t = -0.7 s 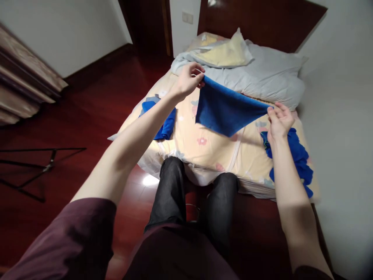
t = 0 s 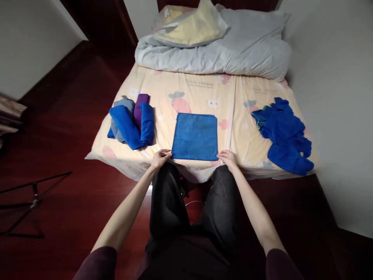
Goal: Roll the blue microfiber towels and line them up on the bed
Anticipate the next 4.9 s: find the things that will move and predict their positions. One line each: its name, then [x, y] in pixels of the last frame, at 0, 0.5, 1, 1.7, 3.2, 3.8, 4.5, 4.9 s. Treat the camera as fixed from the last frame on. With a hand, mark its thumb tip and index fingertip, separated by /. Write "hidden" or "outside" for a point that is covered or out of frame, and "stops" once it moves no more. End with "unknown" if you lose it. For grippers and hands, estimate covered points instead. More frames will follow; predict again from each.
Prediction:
left hand: [174, 154]/[170, 151] [175, 156]/[172, 156] [182, 124]/[178, 126] [179, 112]/[178, 113] [179, 161]/[177, 150] [173, 163]/[173, 153] [171, 156]/[174, 152] [171, 155]/[174, 153]
right hand: [214, 155]/[220, 154] [214, 156]/[221, 154] [212, 129]/[216, 128] [213, 116]/[213, 117] [214, 155]/[217, 146] [226, 163]/[223, 161] [219, 159]/[215, 154] [216, 156]/[213, 155]

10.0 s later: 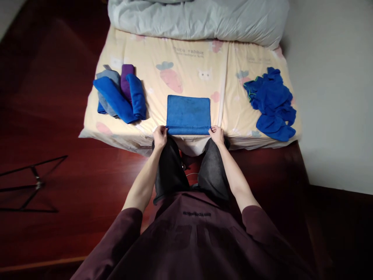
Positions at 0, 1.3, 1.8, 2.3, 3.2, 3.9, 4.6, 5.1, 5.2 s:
left hand: [167, 128]/[166, 128] [169, 136]/[175, 128] [169, 135]/[174, 128] [167, 131]/[170, 126] [167, 128]/[164, 125] [166, 128]/[165, 125] [169, 130]/[170, 126] [169, 135]/[169, 125] [167, 134]/[170, 126]

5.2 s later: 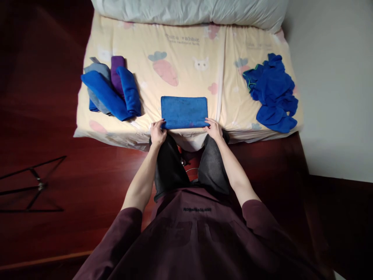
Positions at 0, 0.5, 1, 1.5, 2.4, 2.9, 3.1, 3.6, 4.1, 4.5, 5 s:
teal-blue microfiber towel: [184, 113] [185, 113] [185, 117] [184, 119] [185, 119] [185, 118] [185, 118] [185, 118] [185, 122] [185, 123] [189, 122]
left hand: [165, 131]/[167, 121] [162, 128]/[166, 120] [162, 123]/[161, 121] [163, 123]/[161, 121] [168, 126]/[166, 119] [168, 133]/[166, 118] [165, 132]/[166, 118] [164, 126]/[165, 120] [162, 123]/[161, 119] [162, 122]/[161, 119] [170, 127]/[171, 119]
right hand: [207, 127]/[203, 122] [209, 126]/[205, 118] [207, 121]/[207, 118] [207, 122]/[207, 119] [204, 125]/[202, 122] [207, 128]/[202, 120] [210, 127]/[203, 119] [210, 124]/[205, 117] stops

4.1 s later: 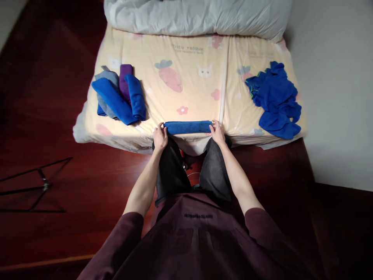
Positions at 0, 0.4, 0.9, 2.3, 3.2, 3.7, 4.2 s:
teal-blue microfiber towel: [188, 127] [188, 127] [192, 127] [189, 126] [149, 92] [145, 95] [143, 94]
left hand: [166, 127]/[164, 123] [165, 127]/[165, 124] [173, 132]/[174, 124] [180, 125]/[179, 130] [138, 81]/[134, 75] [144, 91]/[136, 78] [144, 92]/[138, 81]
right hand: [210, 126]/[211, 121] [210, 126]/[212, 121] [211, 126]/[210, 121] [207, 128]/[201, 124] [147, 111]/[151, 104] [150, 113]/[151, 105] [147, 112]/[148, 100]

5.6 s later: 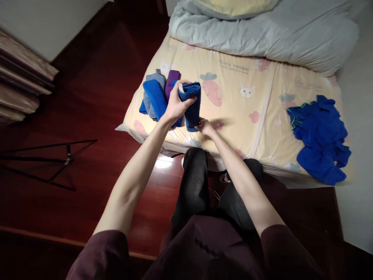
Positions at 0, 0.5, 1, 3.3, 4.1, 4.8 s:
teal-blue microfiber towel: [192, 107] [192, 107] [193, 106] [184, 103] stops
royal blue microfiber towel: [323, 163] [323, 163] [323, 163] hidden [312, 242] [302, 249]
left hand: [197, 97]/[191, 84] [197, 100]/[194, 84] [197, 95]/[195, 89] [212, 205]/[215, 202] [230, 212]/[239, 202] [231, 223]/[236, 213]
right hand: [190, 127]/[191, 119] [194, 127]/[193, 119] [194, 133]/[209, 113] unknown

